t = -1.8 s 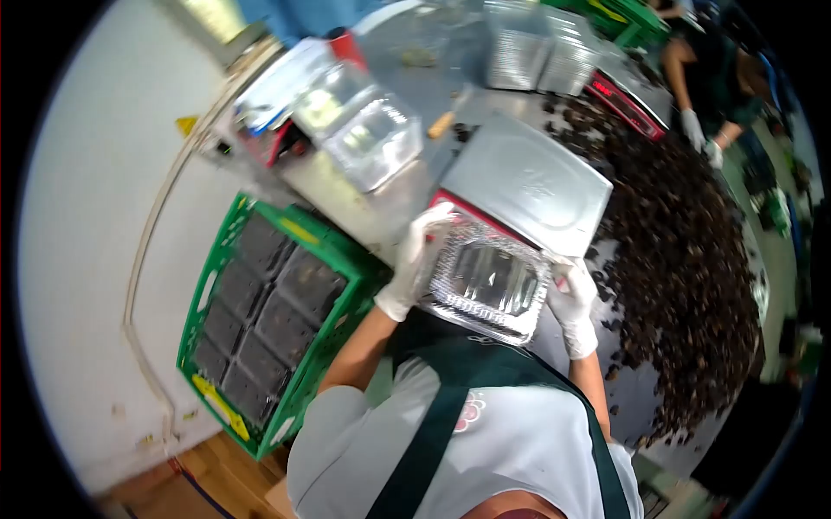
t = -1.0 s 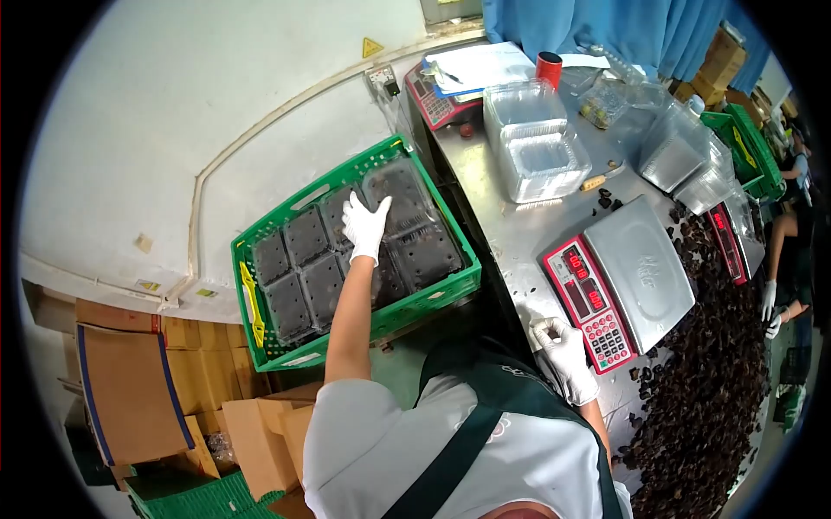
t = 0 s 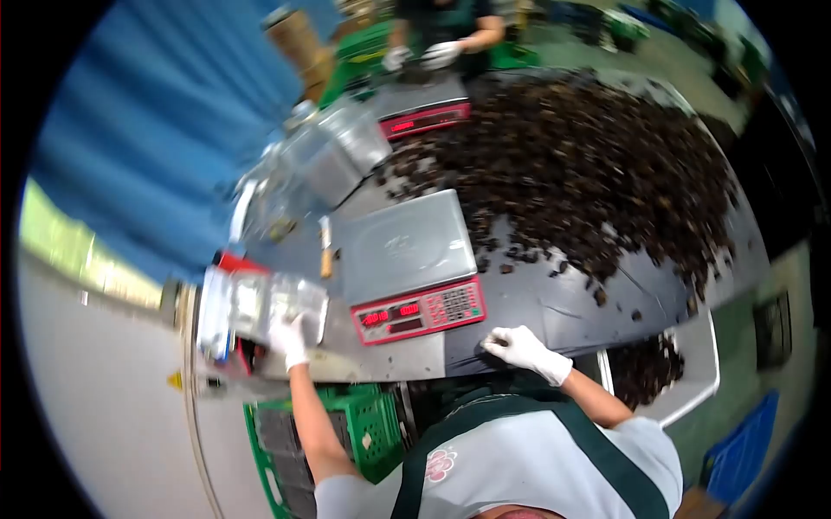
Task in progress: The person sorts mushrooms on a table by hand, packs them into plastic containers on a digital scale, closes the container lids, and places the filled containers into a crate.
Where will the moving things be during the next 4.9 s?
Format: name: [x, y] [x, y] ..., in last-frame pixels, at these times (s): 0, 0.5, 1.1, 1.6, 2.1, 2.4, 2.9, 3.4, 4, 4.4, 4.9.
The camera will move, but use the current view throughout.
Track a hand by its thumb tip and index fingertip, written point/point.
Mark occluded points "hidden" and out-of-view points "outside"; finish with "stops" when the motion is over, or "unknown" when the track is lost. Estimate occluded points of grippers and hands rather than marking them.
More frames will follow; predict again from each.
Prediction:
clear plastic clamshell container: [293, 306] [391, 232] [416, 245] stops
left hand: [301, 314]/[287, 310] [396, 274]/[391, 274] [544, 303]/[532, 270] [561, 273]/[549, 238] [546, 197]/[528, 167] [554, 186]/[537, 160] [545, 248]/[544, 223] [534, 267]/[532, 235] [551, 305]/[547, 285] [542, 292]/[530, 260] [533, 337]/[534, 299]
right hand: [485, 346]/[487, 342] [534, 340]/[535, 338] [594, 307]/[623, 273] [564, 267]/[572, 226] [578, 175]/[590, 147] [556, 180]/[563, 155] [563, 247]/[558, 228] [570, 238]/[568, 214] [565, 304]/[565, 289] [572, 271]/[574, 250] [587, 311]/[579, 283]

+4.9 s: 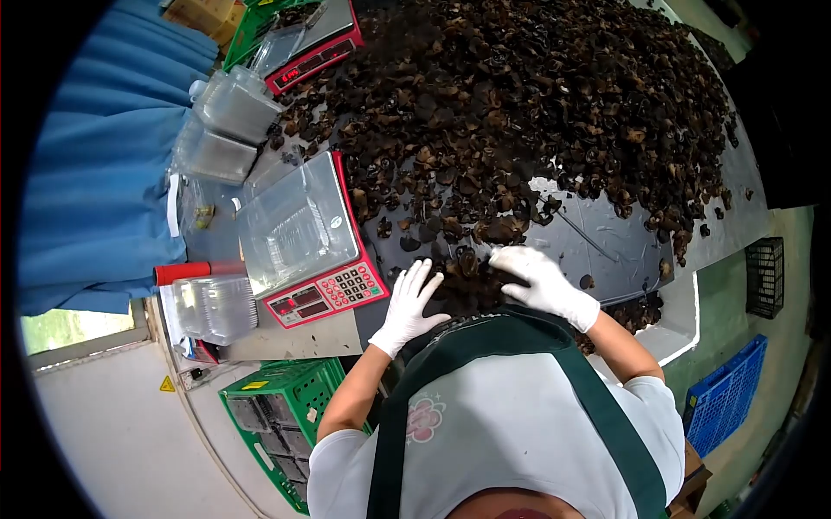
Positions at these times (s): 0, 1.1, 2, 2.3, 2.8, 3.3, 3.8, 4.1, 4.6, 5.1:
handful of dark mushrooms: [457, 263] [456, 246] [300, 223] [301, 235] stops
handful of dark mushrooms: hidden hidden hidden hidden [471, 263] [449, 269] [269, 219] [282, 212] [282, 220] [282, 220]
dark mushroom piece: hidden hidden hidden hidden hidden [503, 257] [488, 249] [522, 254] hidden hidden
left hand: [445, 317]/[440, 275] [463, 252]/[460, 247] [323, 227]/[298, 211] [456, 312]/[433, 257] [484, 287]/[484, 240] [455, 272]/[460, 253] [278, 211]/[260, 202] [309, 224]/[291, 205] [463, 264]/[439, 215] [455, 265]/[448, 247]
right hand: [506, 292]/[492, 260] [518, 295]/[533, 241] [461, 290]/[443, 256] [475, 287]/[466, 246] [504, 282]/[505, 236] [500, 268]/[503, 236] [480, 259]/[489, 244] [532, 248]/[538, 234] [663, 281]/[671, 265] [528, 282]/[534, 265]

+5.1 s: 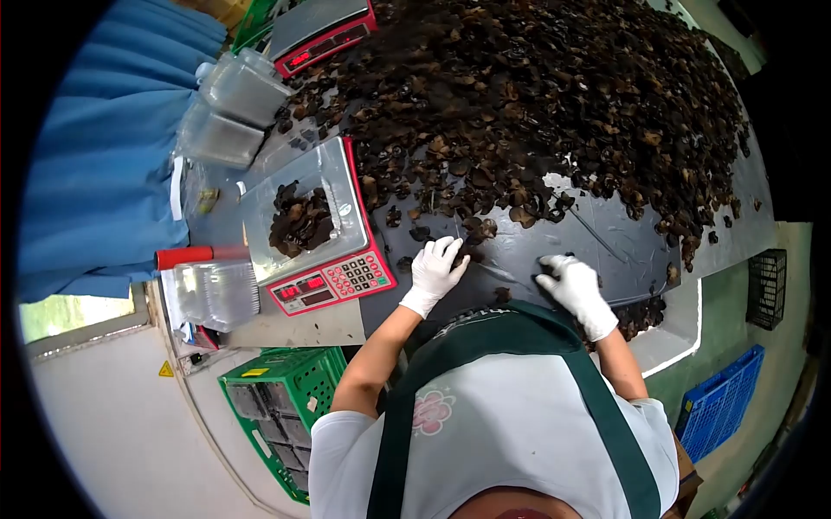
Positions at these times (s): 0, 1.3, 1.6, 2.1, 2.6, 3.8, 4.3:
handful of dark mushrooms: hidden [449, 236] [375, 234] [280, 218] [279, 230] hidden hidden
left hand: [465, 258]/[459, 240] [427, 230]/[432, 230] [348, 233]/[351, 221] [268, 228]/[251, 220] [233, 256]/[228, 249] [238, 262]/[241, 253] [246, 258]/[247, 250]
right hand: [538, 279]/[544, 262] [450, 227]/[446, 208] [405, 220]/[402, 198] [323, 193]/[323, 166] [422, 228]/[428, 202] [433, 204]/[440, 194] [298, 211]/[284, 194]

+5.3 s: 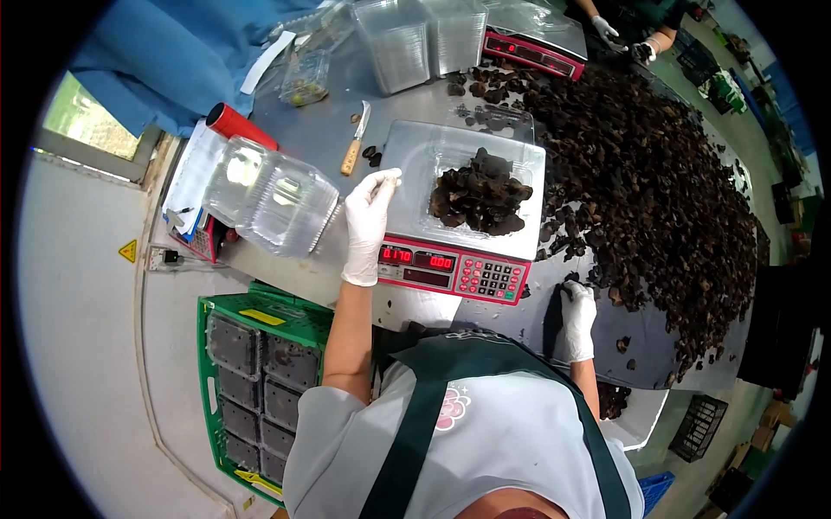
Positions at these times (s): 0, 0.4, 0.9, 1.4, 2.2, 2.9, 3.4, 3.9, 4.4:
clear plastic clamshell container: [479, 193] [479, 193] [479, 193] [480, 194] [480, 201] [446, 319] [389, 353] [237, 382] [219, 400]
left hand: [394, 180]/[396, 171] [399, 170]/[402, 162] [440, 120]/[431, 113] [424, 154]/[430, 152] [429, 229]/[428, 221] [386, 292]/[377, 289] [358, 354]/[327, 316] [214, 406]/[222, 385] [209, 343]/[194, 345]
right hand: [562, 294]/[568, 284] [573, 234]/[578, 223] [551, 200]/[559, 182] [560, 218]/[561, 204] [525, 243]/[527, 242] [510, 282]/[510, 286] [432, 314]/[436, 314] [395, 365]/[391, 355] [442, 342]/[443, 334]

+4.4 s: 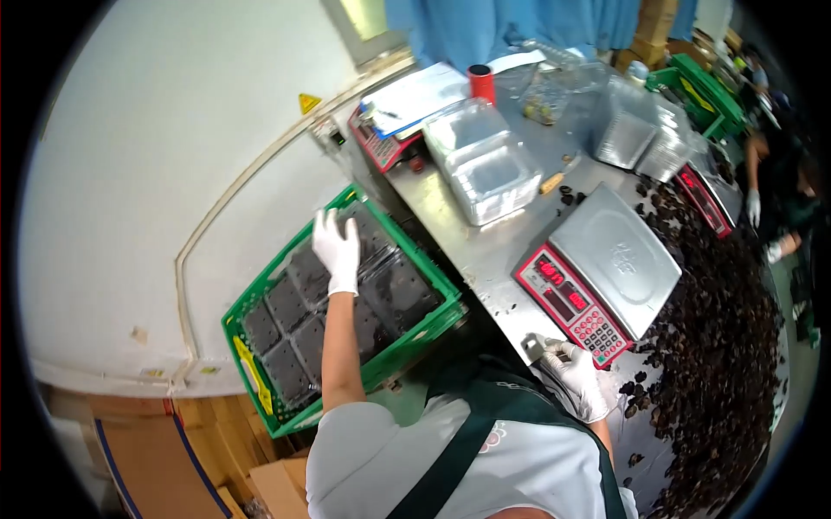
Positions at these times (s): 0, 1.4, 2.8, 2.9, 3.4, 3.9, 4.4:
clear plastic clamshell container: [497, 182] [633, 269] [657, 288] stops
left hand: [349, 220]/[333, 211] [612, 293]/[606, 279] [697, 365]/[713, 344] [708, 360]/[722, 337] [682, 400]/[698, 392] [670, 402]/[679, 397] [663, 403]/[680, 383]
right hand: [546, 357]/[549, 352] [621, 448]/[619, 445] [686, 397]/[705, 391] [707, 390]/[726, 386] [677, 401]/[686, 397] [662, 425]/[672, 417] [664, 405]/[674, 401]

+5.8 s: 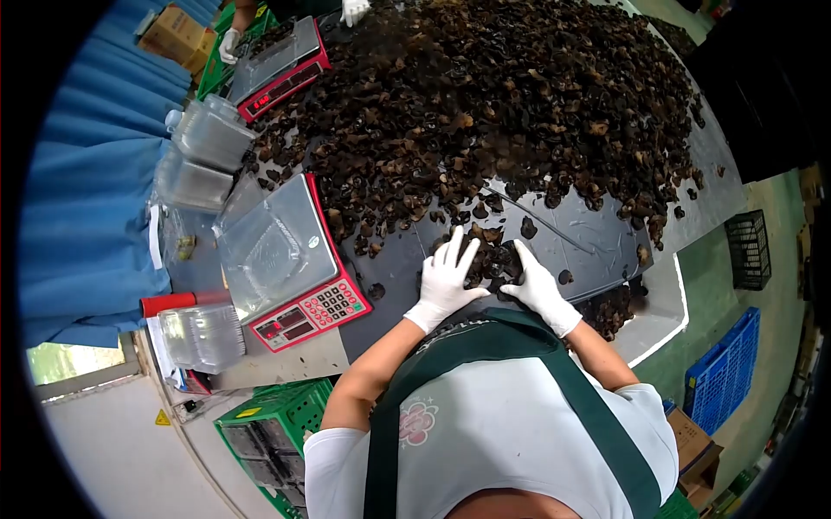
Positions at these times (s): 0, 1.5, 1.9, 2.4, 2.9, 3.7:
handful of dark mushrooms: [491, 262] [312, 234] [271, 250] stops
left hand: [482, 293]/[476, 239] [316, 230]/[304, 214] [278, 252]/[262, 233] [441, 303]/[402, 253] [472, 265]/[450, 208] [448, 230]/[447, 222]
right hand: [504, 290]/[518, 239] [482, 253]/[489, 199] [488, 224]/[489, 184] [457, 254]/[452, 212] [493, 235]/[498, 214] [497, 230]/[496, 215]

